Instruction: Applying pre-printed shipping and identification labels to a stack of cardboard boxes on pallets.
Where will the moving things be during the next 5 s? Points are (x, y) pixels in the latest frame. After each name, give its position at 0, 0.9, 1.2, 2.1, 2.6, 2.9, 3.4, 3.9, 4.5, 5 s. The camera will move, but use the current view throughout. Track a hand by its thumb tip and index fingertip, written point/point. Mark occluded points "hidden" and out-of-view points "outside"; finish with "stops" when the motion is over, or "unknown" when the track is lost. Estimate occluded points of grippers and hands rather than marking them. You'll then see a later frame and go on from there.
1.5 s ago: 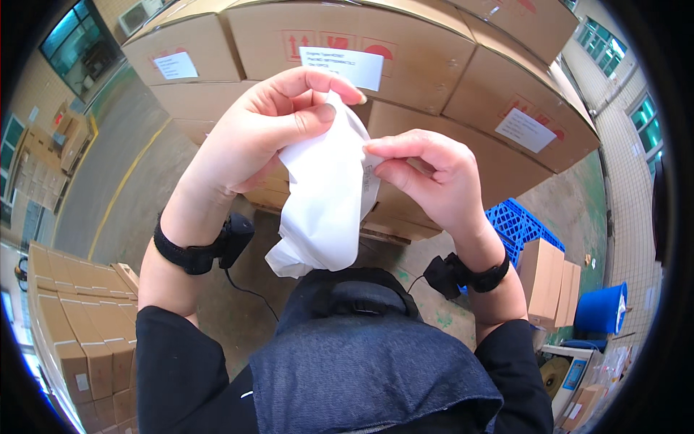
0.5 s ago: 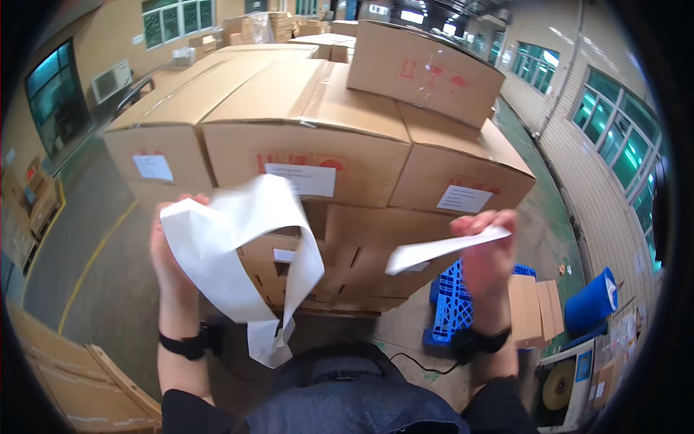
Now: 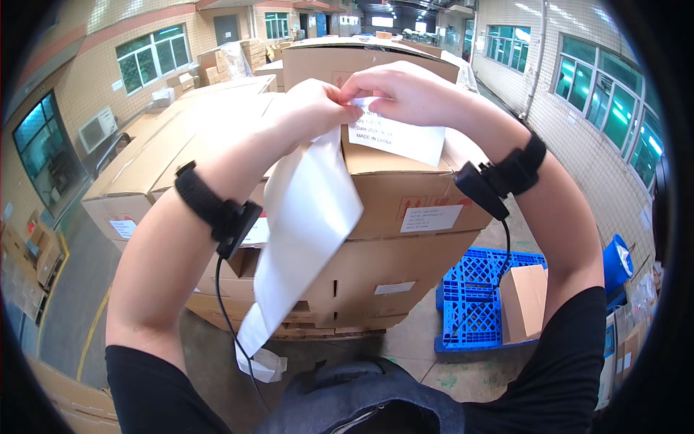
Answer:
long white label backing strip: (304, 222) (324, 200) (322, 199) (271, 211) (166, 429) outside (227, 418) (240, 383) (167, 373) (200, 357)
white printed label: (396, 136) (377, 107) (376, 107) (367, 111) (286, 186) hidden hidden hidden hidden hidden
white printed label: hidden hidden hidden hidden hidden (197, 396) (246, 408) (273, 394) (193, 341) (226, 336)
left hand: (365, 113)/(346, 116) (348, 100)/(336, 102) (348, 96)/(340, 93) (206, 118)/(235, 93) unknown
right hand: (377, 104)/(351, 94) (397, 98)/(403, 88) (397, 95)/(400, 86) (364, 119)/(352, 118) (294, 306)/(249, 276) (210, 377)/(209, 378) (241, 393)/(237, 383) (275, 386)/(271, 383) (185, 360)/(180, 352) (232, 333)/(236, 330)

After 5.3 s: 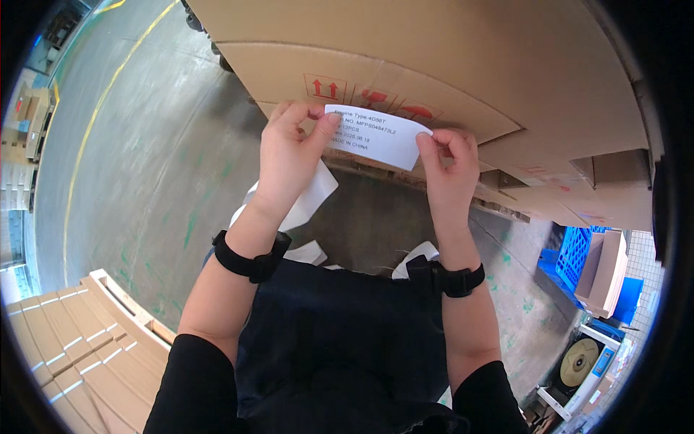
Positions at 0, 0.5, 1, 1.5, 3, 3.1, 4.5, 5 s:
long white label backing strip: (304, 195) (310, 169) (280, 203) (235, 211) (303, 216) (304, 216) (296, 202) (255, 211)
white printed label: (374, 136) (372, 115) (381, 106) (373, 101) stops
white printed label: hidden hidden hidden (325, 228) (352, 194) (349, 191) (351, 158) (351, 158)
left hand: (332, 120)/(323, 118) (338, 96)/(329, 94) (306, 142)/(296, 109) (157, 140)/(188, 105) (341, 185)/(332, 185) (339, 183)/(330, 185) (321, 156)/(315, 158) (260, 169)/(276, 131)
right hand: (421, 139)/(431, 138) (418, 116)/(427, 121) (360, 116)/(357, 105) (342, 217)/(330, 193) (352, 181)/(339, 166) (351, 181)/(340, 164) (353, 163)/(357, 166) (310, 216)/(297, 195)

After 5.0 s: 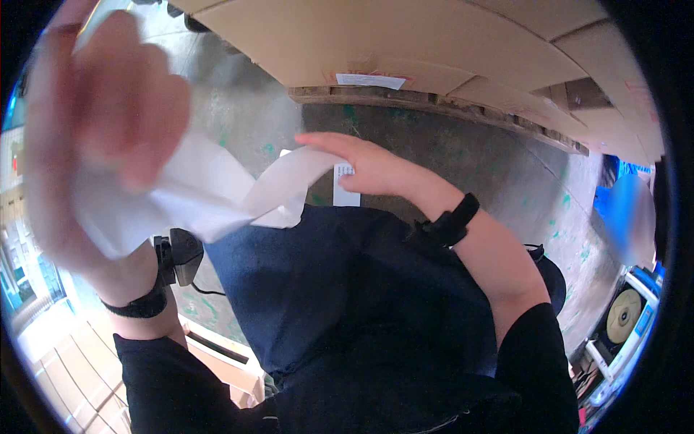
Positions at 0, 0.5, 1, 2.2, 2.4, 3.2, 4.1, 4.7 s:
long white label backing strip: (211, 195) (456, 160) (468, 263) (442, 225) (436, 229) (453, 230) (407, 225) (418, 231)
white printed label: hidden (536, 263) (505, 284) (468, 214) (456, 202) (499, 173) (503, 113) (499, 108)
left hand: (41, 112)/outside (316, 54)/outside (435, 284)/(473, 247) (452, 213)/(454, 203) (448, 208)/(448, 200) (461, 220)/(481, 161) (391, 234)/(383, 164) (408, 237)/(395, 172)
right hand: (328, 172)/(301, 146) (537, 262)/(527, 236) (575, 302)/(570, 265) (487, 231)/(485, 213) (470, 230)/(465, 216) (509, 210)/(515, 190) (510, 115)/(507, 114) (505, 106)/(499, 107)

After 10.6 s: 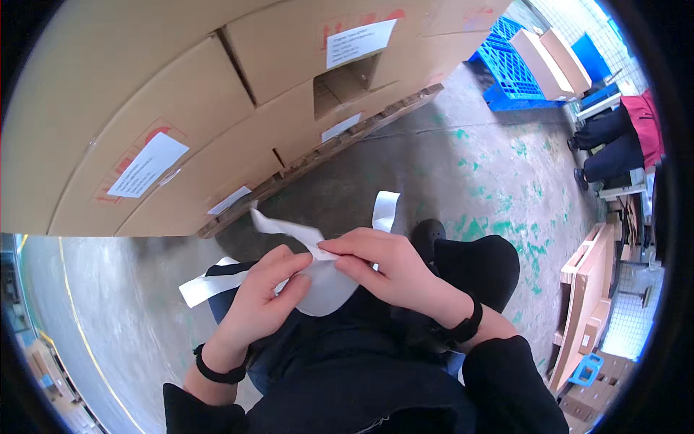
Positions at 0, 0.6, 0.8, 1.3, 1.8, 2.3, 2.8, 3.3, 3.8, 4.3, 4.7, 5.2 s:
long white label backing strip: (323, 284) (293, 259) (317, 324) (340, 283) (212, 151) (213, 163) (208, 166) (203, 167) (207, 165) (205, 167) (208, 161) (373, 79)
white printed label: (298, 231) (336, 186) (314, 162) (411, 165) (466, 35) (450, 25) (447, 21) (459, 29) (455, 21) (449, 18) (448, 19) (445, 21)
left hand: (310, 281)/(315, 261) (246, 250)/(228, 179) (311, 271)/(288, 186) (346, 256)/(351, 172) (174, 94)/(170, 75) (157, 103)/(151, 90) (144, 109)/(138, 98) (140, 112)/(134, 100) (144, 110)/(137, 100) (142, 107)/(136, 98) (144, 104)/(139, 94) outside
right hand: (339, 267)/(331, 248) (618, 192)/(604, 161) (342, 254)/(338, 238) (434, 161)/(427, 141) (475, 31)/(470, 33) (463, 20)/(453, 18) (462, 20)/(457, 24) (473, 33)/(469, 28) (470, 23)/(466, 22) (460, 26)/(456, 37) (493, 20)/(480, 16) (378, 105)/(350, 80)

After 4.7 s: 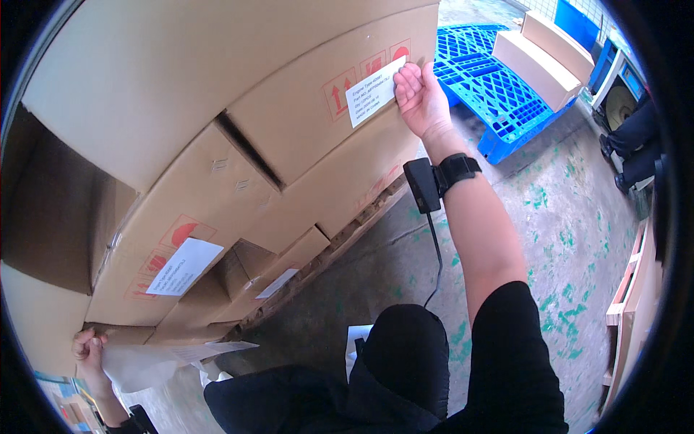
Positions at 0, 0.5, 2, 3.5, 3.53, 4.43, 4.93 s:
long white label backing strip: (146, 365) (138, 396) (288, 338) (203, 334) (204, 333) (205, 333) outside
white printed label: (375, 91) (361, 106) stops
white printed label: hidden (190, 393) (317, 301) (379, 197) (379, 197) (376, 188) (360, 203)
left hand: (96, 340)/(92, 331) (74, 367)/(60, 283) (280, 358)/(274, 336) (166, 332)/(163, 311) (166, 332)/(163, 311) (164, 332)/(161, 315) outside
right hand: (429, 62)/(406, 68) (214, 350)/(187, 327) (356, 274)/(351, 271) (384, 192)/(383, 194) (383, 191)/(382, 194) (395, 177)/(394, 177) (277, 390)/(271, 372)

